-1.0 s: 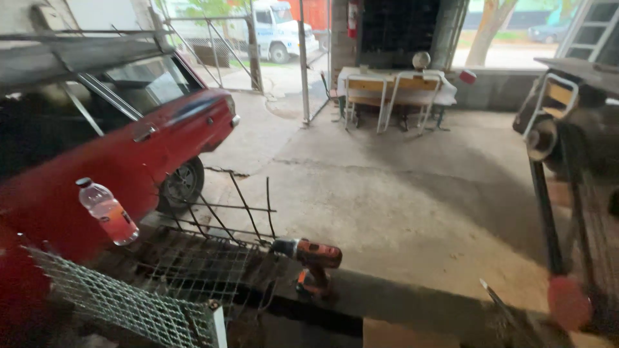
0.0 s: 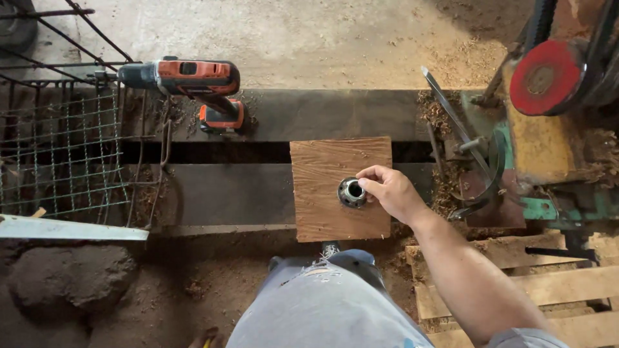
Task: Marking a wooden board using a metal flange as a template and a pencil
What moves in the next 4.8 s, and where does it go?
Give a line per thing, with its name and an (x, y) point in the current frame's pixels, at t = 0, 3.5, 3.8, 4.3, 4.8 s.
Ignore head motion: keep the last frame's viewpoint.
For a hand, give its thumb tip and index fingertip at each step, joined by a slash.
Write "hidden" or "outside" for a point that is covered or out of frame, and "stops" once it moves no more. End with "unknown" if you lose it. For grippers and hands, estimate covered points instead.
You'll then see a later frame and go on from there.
yellow pencil: hidden outside outside (224, 289) (267, 267)
left hand: (221, 333)/(219, 328) (230, 340)/(226, 334) (224, 338)/(221, 336) (237, 282)/(244, 283) (280, 262)/(281, 272)
right hand: (360, 182)/(356, 181) (380, 120)/(379, 107) (386, 151)/(390, 138) (355, 203)/(361, 174) (356, 200)/(365, 173)

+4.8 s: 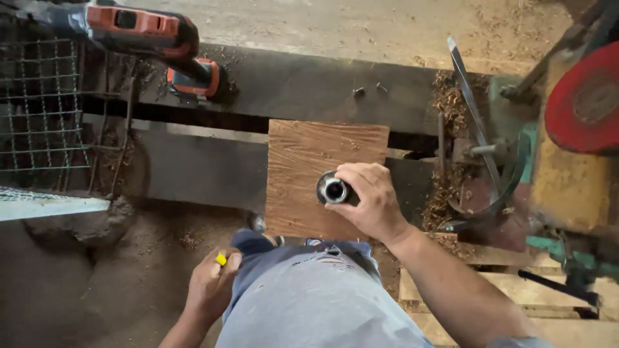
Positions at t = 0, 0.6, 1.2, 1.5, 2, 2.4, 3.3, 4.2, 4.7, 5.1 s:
round metal flange: (334, 189) (332, 187) (366, 160) (322, 183) stops
yellow pencil: (221, 259) (256, 220) (263, 219) (280, 216) (288, 214) (290, 212) (291, 211) (288, 209) (295, 212) (302, 211)
left hand: (235, 256)/(237, 264) (270, 217)/(273, 227) (276, 218)/(268, 232) (289, 218)/(275, 234) (298, 215)/(295, 222) (299, 215)/(297, 222) (300, 215)/(298, 221) (297, 214)/(293, 224) (302, 217)/(301, 220) (304, 220)/(295, 222)
right hand: (322, 205)/(337, 177) (320, 204)/(337, 171) (350, 173)/(373, 144) (310, 197)/(326, 167) (309, 192)/(323, 165) (309, 192)/(321, 165) (310, 192)/(322, 162) (340, 193)/(351, 166) (324, 198)/(335, 168) (324, 198)/(335, 168)

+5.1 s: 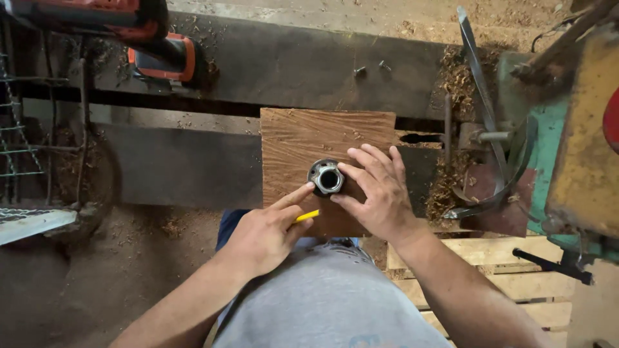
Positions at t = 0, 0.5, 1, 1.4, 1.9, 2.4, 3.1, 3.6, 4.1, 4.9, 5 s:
yellow pencil: (307, 216) (310, 215) (310, 219) (305, 222) (297, 212) (294, 206) stops
left hand: (310, 226)/(299, 228) (308, 226)/(295, 227) (304, 230)/(293, 229) (303, 228)/(297, 226) (302, 217)/(304, 214) (300, 214)/(300, 215) (302, 214)/(301, 215) (302, 217)/(297, 217) (301, 216)/(295, 216) stops
right hand: (328, 198)/(340, 166) (330, 199)/(341, 168) (328, 198)/(340, 165) (324, 199)/(341, 159) (324, 199)/(340, 160) (324, 199)/(339, 160) (323, 200)/(340, 160) (324, 202)/(341, 161) (284, 151)/(289, 127) (281, 145)/(281, 126) (282, 145)/(281, 126)

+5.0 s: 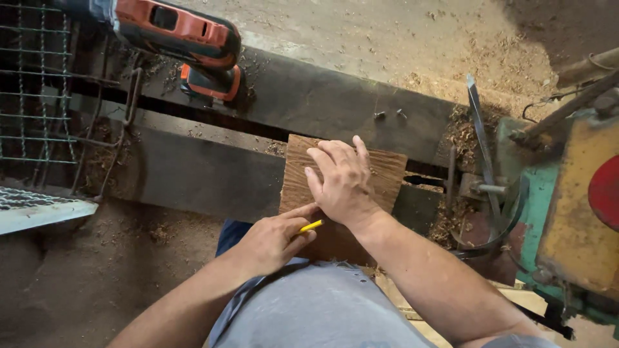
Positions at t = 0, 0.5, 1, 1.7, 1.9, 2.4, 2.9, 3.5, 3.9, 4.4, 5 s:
yellow pencil: (310, 226) (309, 227) (309, 234) (346, 272) (356, 270) (385, 276) (423, 220) stops
left hand: (316, 236)/(307, 236) (317, 236)/(307, 238) (316, 240)/(309, 240) (312, 274)/(320, 262) (329, 275)/(335, 259) (357, 281)/(356, 270) (312, 256)/(309, 249) (290, 252)/(290, 246) (291, 248)/(288, 242) (330, 228)/(328, 189) (329, 224)/(327, 186)
right hand: (307, 169)/(309, 152) (309, 170)/(310, 151) (304, 168)/(314, 147) (345, 280)/(342, 266) (360, 275)/(360, 271) (392, 280)/(392, 273) (417, 250)/(421, 233) (405, 244)/(411, 228) (403, 240)/(414, 226) (344, 227)/(358, 189) (337, 224)/(356, 189)

